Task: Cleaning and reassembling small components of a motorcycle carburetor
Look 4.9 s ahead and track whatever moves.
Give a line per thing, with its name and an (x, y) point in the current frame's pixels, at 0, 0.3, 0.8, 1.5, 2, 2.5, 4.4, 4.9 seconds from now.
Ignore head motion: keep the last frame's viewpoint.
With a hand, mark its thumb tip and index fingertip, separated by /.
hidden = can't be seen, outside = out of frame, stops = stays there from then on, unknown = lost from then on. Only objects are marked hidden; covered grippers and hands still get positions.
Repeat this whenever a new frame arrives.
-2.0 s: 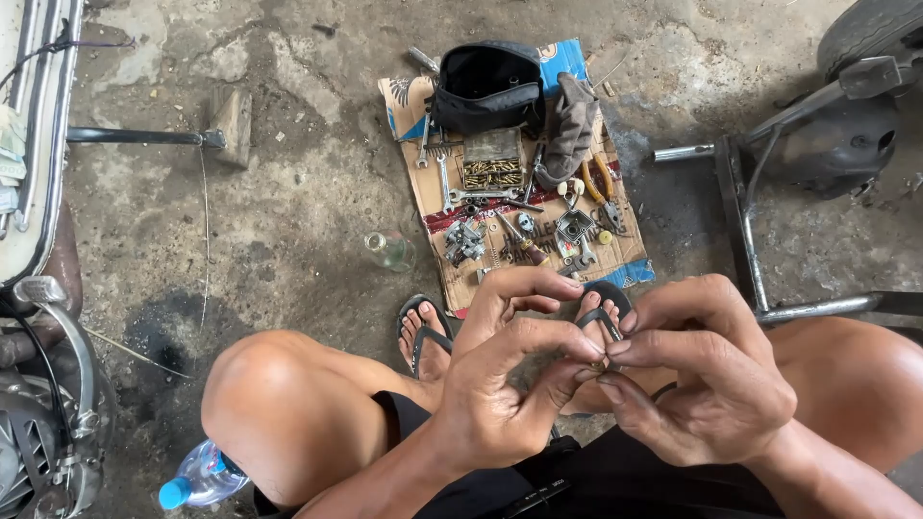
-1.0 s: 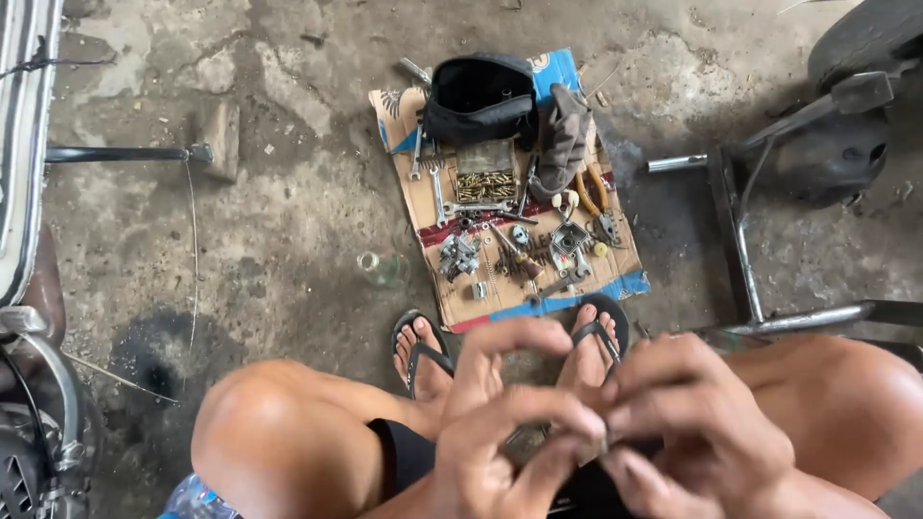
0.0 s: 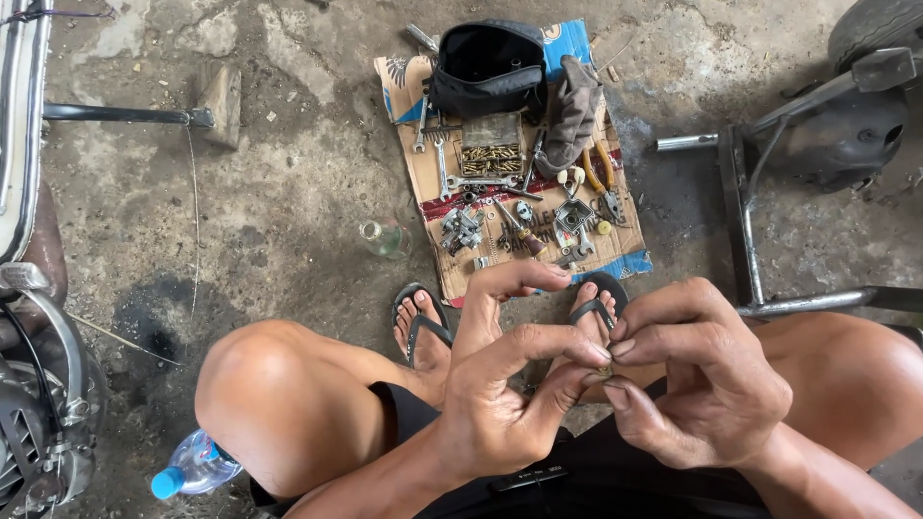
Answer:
small brass carburetor jet: (604, 371) (591, 355) (574, 335) (586, 358) (594, 368) hidden hidden hidden
left hand: (592, 359)/(599, 352) (588, 362)/(584, 340) (558, 336)/(582, 319) (569, 358)/(594, 334) (583, 371)/(580, 356) (584, 338)/(568, 338) unknown
right hand: (614, 381)/(625, 347) (618, 386)/(624, 336) (584, 341)/(600, 319) (593, 359)/(597, 331) (608, 382)/(609, 349) (600, 350)/(596, 344) (735, 373)/(650, 353) (777, 379)/(778, 385)

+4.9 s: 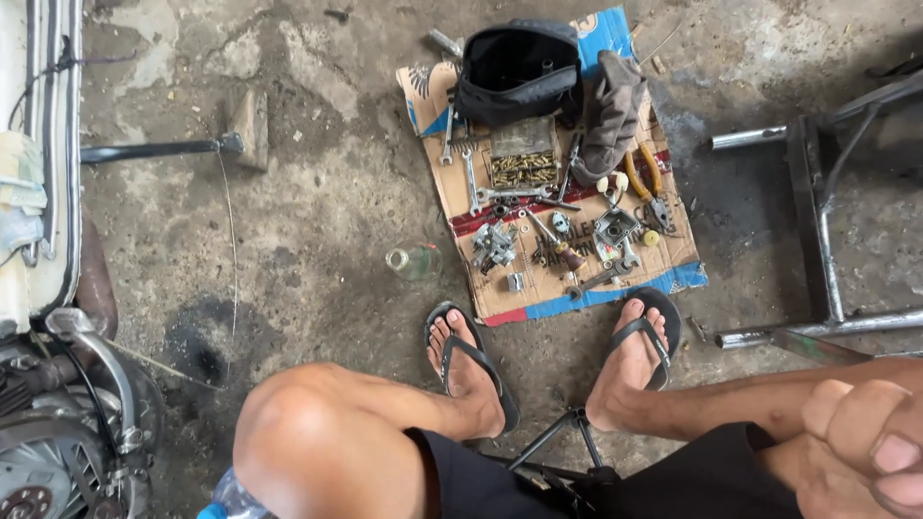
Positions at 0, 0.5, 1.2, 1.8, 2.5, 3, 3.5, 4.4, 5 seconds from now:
small brass carburetor jet: hidden (615, 478) (621, 493) (644, 481) (651, 475) (650, 475) (653, 465) (661, 486) (659, 490)
right hand: (878, 452)/(879, 461) (680, 470)/(673, 387) (628, 478)/(625, 467) (646, 476)/(654, 463) (653, 464)/(658, 454) (643, 465)/(662, 455) (651, 451)/(667, 446) (674, 490)/(681, 469) (669, 497)/(675, 465)

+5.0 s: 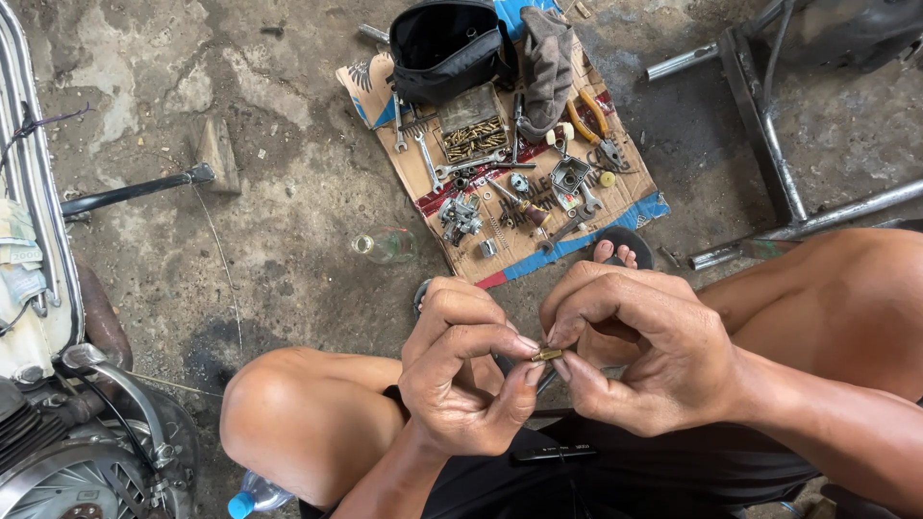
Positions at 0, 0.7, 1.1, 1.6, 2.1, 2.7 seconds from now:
small brass carburetor jet: (547, 355) (547, 362) (550, 368) (552, 367) (553, 371) (555, 375)
right hand: (555, 358)/(564, 335) (550, 363)/(556, 349) (562, 370)/(562, 355) stops

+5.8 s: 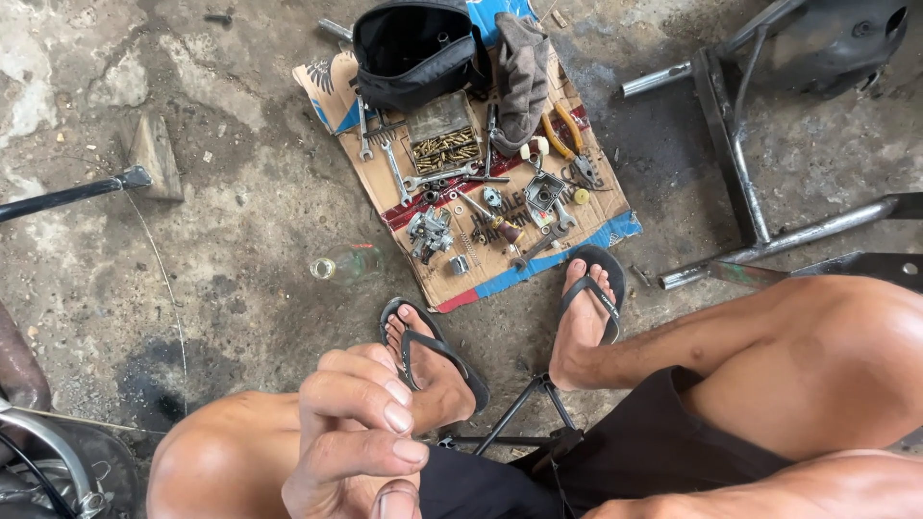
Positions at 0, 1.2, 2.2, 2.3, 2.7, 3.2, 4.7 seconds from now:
small brass carburetor jet: hidden hidden (855, 247) (857, 218) (733, 235) (535, 424) (507, 398)
silver carburetor body: (430, 232) (430, 232) (436, 227) (437, 222) (477, 280) (449, 376) (451, 372)
left hand: (399, 487)/(413, 456) (404, 207)/(415, 193) (462, 242)/(409, 214) (460, 241)/(410, 211) (511, 324)/(442, 237) (506, 401)/(411, 345) (497, 390)/(436, 342)

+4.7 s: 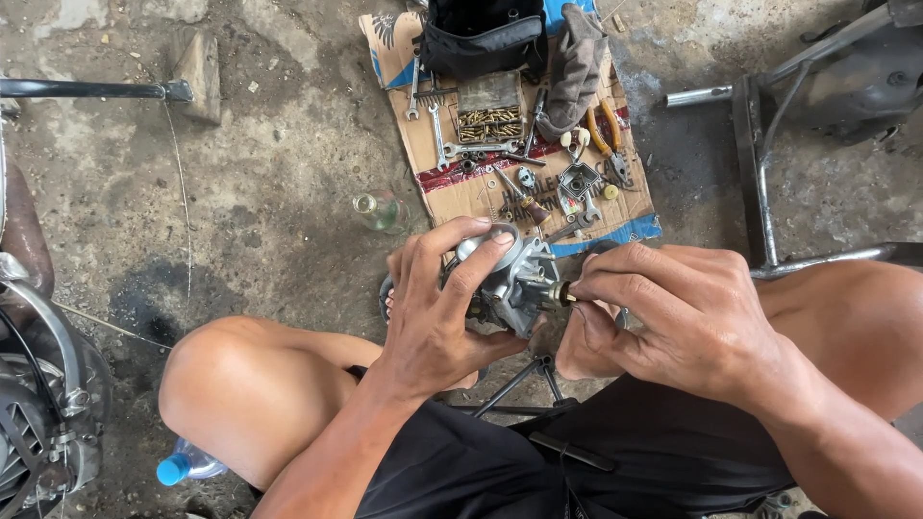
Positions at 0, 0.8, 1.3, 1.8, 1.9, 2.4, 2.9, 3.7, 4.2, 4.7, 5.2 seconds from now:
small brass carburetor jet: (568, 296) (570, 293) (571, 293) (563, 288) (563, 289) (556, 292) (533, 287) (457, 234) (477, 240) (424, 207) (404, 193)
silver carburetor body: (505, 280) (505, 279) (507, 278) (505, 277) (504, 278) (498, 281) (481, 282) (420, 243) (439, 245) (403, 223) (386, 217)
spare brass jet: hidden hidden hidden hidden hidden hidden hidden (567, 175) (576, 189) (524, 175) hidden
left hand: (537, 313)/(503, 242) (540, 307)/(507, 241) (543, 313)/(511, 242) (533, 306)/(514, 242) (520, 299)/(513, 243) (511, 297)/(509, 242) (487, 309)/(480, 240) (460, 270)/(387, 194) (482, 272)/(412, 194) (452, 253)/(362, 178) (433, 247)/(347, 178)
right hand: (583, 300)/(585, 293) (581, 292)/(585, 285) (592, 283)/(589, 289) (589, 283)/(590, 292) (585, 280)/(600, 297) (570, 288)/(593, 305) (554, 277)/(566, 297) (572, 188)/(548, 162) (581, 203)/(569, 170) (542, 171)/(532, 173) (525, 85)/(527, 78)

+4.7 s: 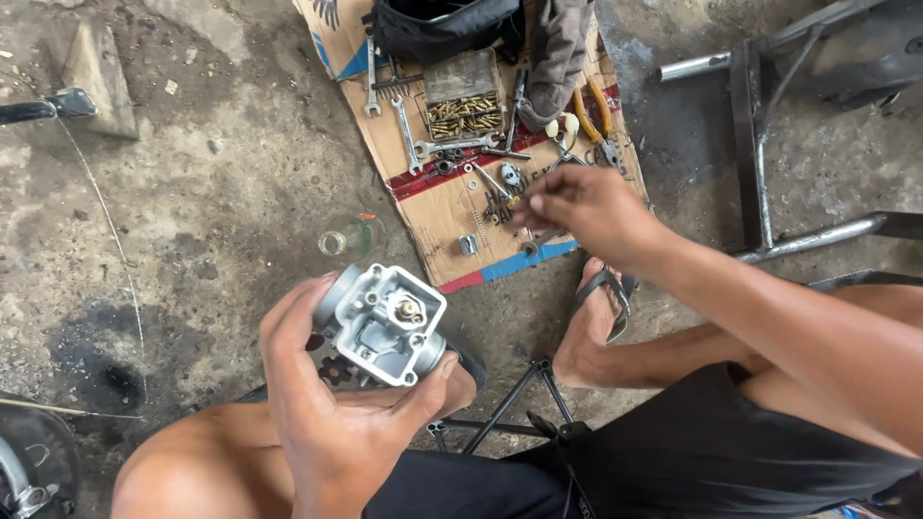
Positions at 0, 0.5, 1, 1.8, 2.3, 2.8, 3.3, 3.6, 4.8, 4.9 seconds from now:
small brass carburetor jet: (410, 308) (381, 283) (429, 271) (566, 361) (567, 386) (563, 370) (567, 392) (565, 386) (520, 308) (521, 306)
silver carburetor body: (385, 326) (359, 309) (406, 305) (508, 365) (504, 375) (501, 373) (499, 371) (500, 372) (484, 332) (484, 327)
left hand: (451, 359)/(326, 286) (426, 346)/(305, 273) (465, 342)/(370, 269) (532, 404)/(496, 326) (517, 406)/(498, 334) (516, 405)/(492, 336) (521, 396)/(492, 332) (524, 397)/(490, 334) (530, 372)/(451, 285) (532, 367)/(454, 282)
right hand: (536, 201)/(524, 200) (502, 74)/(503, 64) (657, 81)/(643, 64) (592, 379)/(590, 365) (599, 375)/(599, 384) (596, 376)/(606, 365) (588, 415)/(582, 384) (590, 393)/(585, 379) (598, 131)/(607, 117) (583, 145)/(597, 124)

